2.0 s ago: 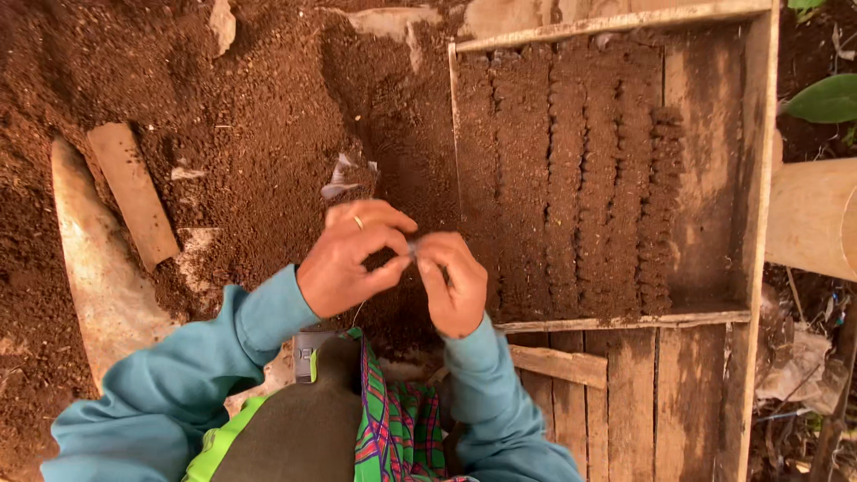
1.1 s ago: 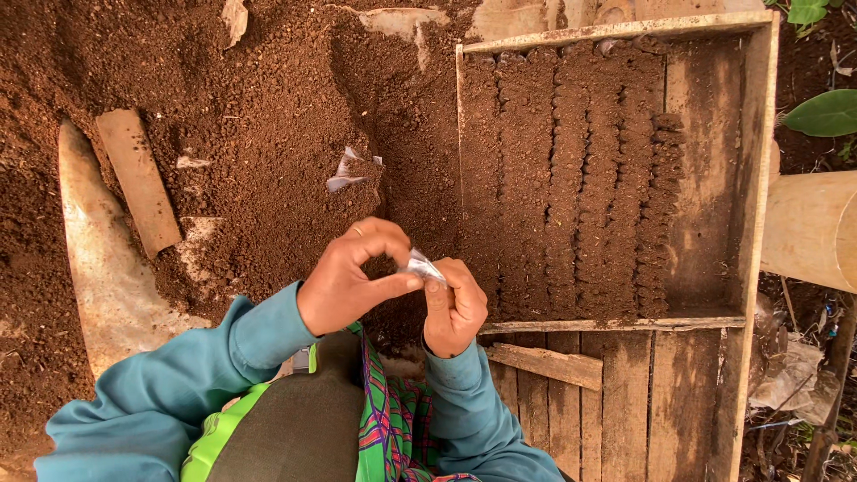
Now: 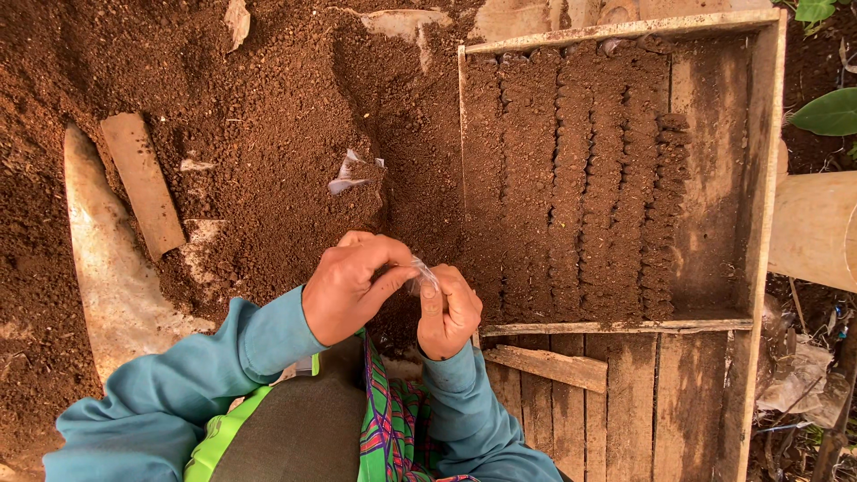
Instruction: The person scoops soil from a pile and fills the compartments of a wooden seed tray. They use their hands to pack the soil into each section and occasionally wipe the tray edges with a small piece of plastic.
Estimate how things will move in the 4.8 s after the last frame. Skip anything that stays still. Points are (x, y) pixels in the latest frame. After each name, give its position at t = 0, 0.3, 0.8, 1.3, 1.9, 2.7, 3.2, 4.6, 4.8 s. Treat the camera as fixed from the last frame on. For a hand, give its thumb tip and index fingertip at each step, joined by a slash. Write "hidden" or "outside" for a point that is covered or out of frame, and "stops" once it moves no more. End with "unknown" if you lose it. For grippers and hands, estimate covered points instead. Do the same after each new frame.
small clear plastic bag: (423, 276) (416, 275) (429, 255) (418, 239) (422, 231) (394, 257) (401, 239) hidden hidden
small clear plastic bag: hidden hidden hidden hidden hidden hidden hidden (437, 227) (426, 248)
left hand: (411, 266)/(413, 272) (403, 265)/(415, 265) (419, 257)/(428, 254) (426, 249)/(427, 246) (420, 253)/(422, 247) (408, 284)/(406, 249) (404, 255)/(405, 228) (368, 229)/(383, 208) (414, 261)/(405, 211)
right hand: (435, 280)/(416, 281) (439, 277)/(417, 279) (421, 163)/(422, 166) (432, 145)/(429, 151) (432, 147)/(432, 128) (421, 256)/(419, 206) (419, 245)/(407, 223) (451, 233)/(448, 230) (439, 246)/(434, 240)

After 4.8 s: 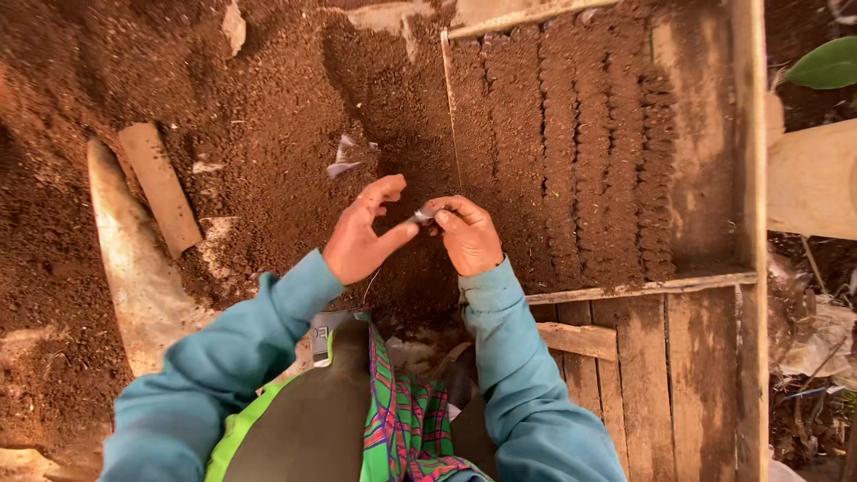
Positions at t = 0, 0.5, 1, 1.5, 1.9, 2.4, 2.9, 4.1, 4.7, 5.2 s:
bundle of small plastic bags: (347, 157) (350, 155) (386, 165) (393, 280) (394, 282) (384, 323) (337, 407) (230, 241) (220, 245) (217, 246)
pointed wooden slat: (573, 339) (573, 339) (573, 339) (573, 339) (573, 339) (573, 339) (573, 339) (127, 65) (264, 142) (302, 74)
small clear plastic bag: (423, 217) (340, 247) (317, 238) hidden hidden hidden hidden hidden hidden hidden
left hand: (411, 227)/(400, 181) (319, 247)/(322, 242) (290, 235)/(299, 229) (378, 265)/(385, 240) (409, 269)/(420, 251) (398, 340)/(386, 260) (347, 390)/(364, 404) (223, 260)/(212, 248) (210, 263)/(208, 249) (206, 262)/(204, 250)
right hand: (436, 214)/(431, 209) (353, 174)/(379, 146) (395, 164)/(417, 166) (403, 288)/(399, 229) (393, 288)/(410, 286) (383, 336)/(382, 318) (337, 433)/(361, 409) (179, 45)/(164, 51) (269, 136)/(293, 149) (295, 106)/(314, 119)

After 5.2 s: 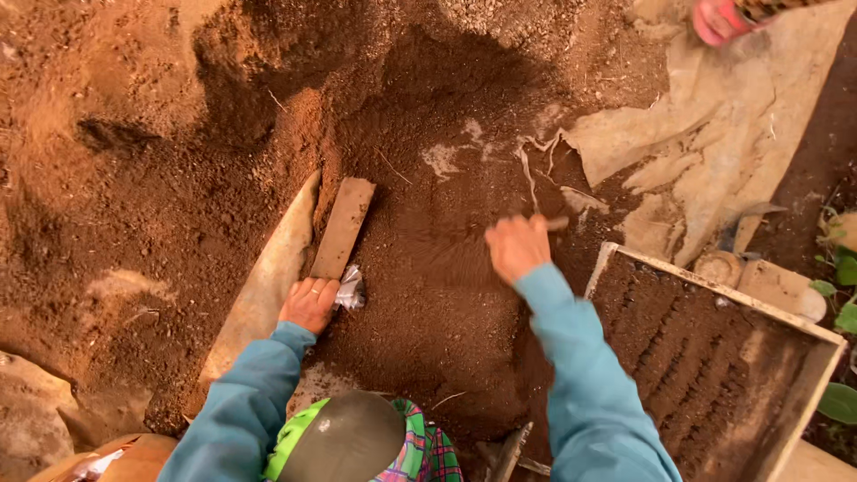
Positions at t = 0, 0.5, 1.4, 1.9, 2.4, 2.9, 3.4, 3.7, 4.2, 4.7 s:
bundle of small plastic bags: (349, 288) (354, 287) (350, 291) (271, 303) (243, 438) outside outside outside (555, 445) (579, 385)
pointed wooden slat: (525, 229) (541, 210) (491, 260) (356, 299) (411, 349) (460, 351) (385, 397) (465, 336) (396, 283) (396, 283)
left hand: (330, 294)/(335, 283) (334, 294)/(336, 282) (333, 294)/(337, 280) (273, 292)/(270, 281) (228, 426)/(248, 409) outside outside outside (525, 429)/(503, 418) (550, 376)/(550, 366)
right hand: (497, 238)/(500, 251) (542, 208)/(534, 211) (460, 284)/(464, 289) (344, 335)/(355, 335) (398, 376)/(404, 370) (439, 373)/(444, 377) (397, 417)/(395, 411) (452, 365)/(460, 347) (556, 447)/(556, 426) (547, 378)/(549, 365)

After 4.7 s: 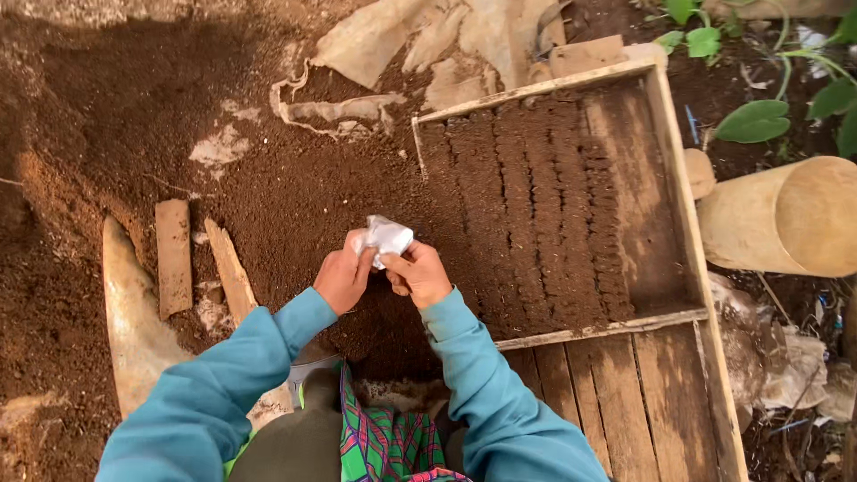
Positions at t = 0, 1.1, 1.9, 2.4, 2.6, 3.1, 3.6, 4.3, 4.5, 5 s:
bundle of small plastic bags: (386, 240) (368, 243) (359, 244) (338, 248) (340, 252) (324, 244) stops
small clear plastic bag: hidden hidden hidden hidden (318, 264) (344, 285) (402, 293) (402, 289) (394, 277) (383, 290)
left hand: (369, 251)/(370, 244) (360, 248)/(359, 245) (348, 243)/(339, 247) (315, 256)/(313, 257) (312, 272)/(311, 274) (331, 292)/(341, 288) (418, 293)/(407, 291) (397, 286)/(391, 284) (397, 287)/(395, 288) (390, 318)/(385, 288)
right hand: (383, 258)/(384, 247) (595, 133)/(582, 134) (612, 171)/(604, 155) (384, 262)/(394, 234) (359, 261)/(364, 244) (366, 266)/(356, 255) (413, 207)/(403, 216) (423, 214)/(405, 223) (418, 279)/(416, 243) (389, 250)/(412, 227)

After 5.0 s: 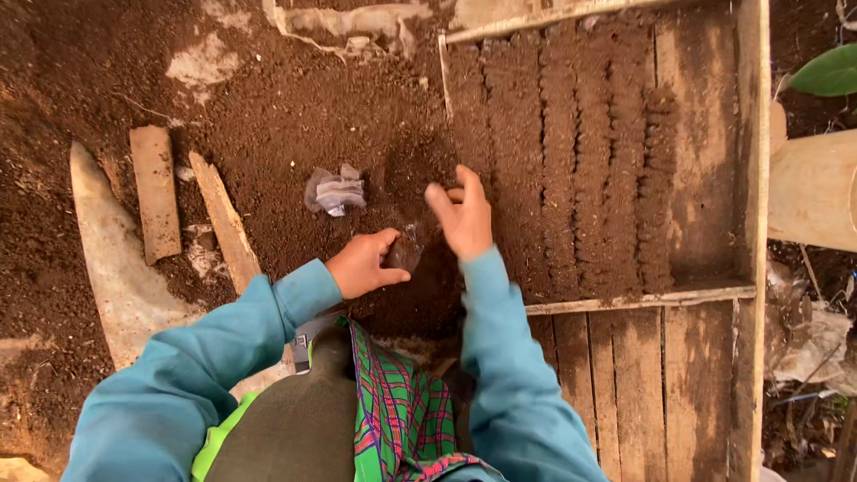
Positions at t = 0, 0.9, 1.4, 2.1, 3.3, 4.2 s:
small clear plastic bag: (404, 249) (424, 232) (659, 76) (659, 90) stops
small clear plastic bag: hidden hidden (459, 204) (440, 200) (398, 238) hidden
left hand: (410, 280)/(405, 245) (413, 247)/(418, 186) (420, 254)/(433, 222) (407, 267)/(418, 247) (386, 225)/(396, 221) (433, 253)/(435, 249)
right hand: (415, 204)/(440, 178) (422, 246)/(431, 203) (672, 74)/(665, 55) (458, 217)/(434, 195) (395, 114)/(398, 116) (438, 195)/(446, 153)

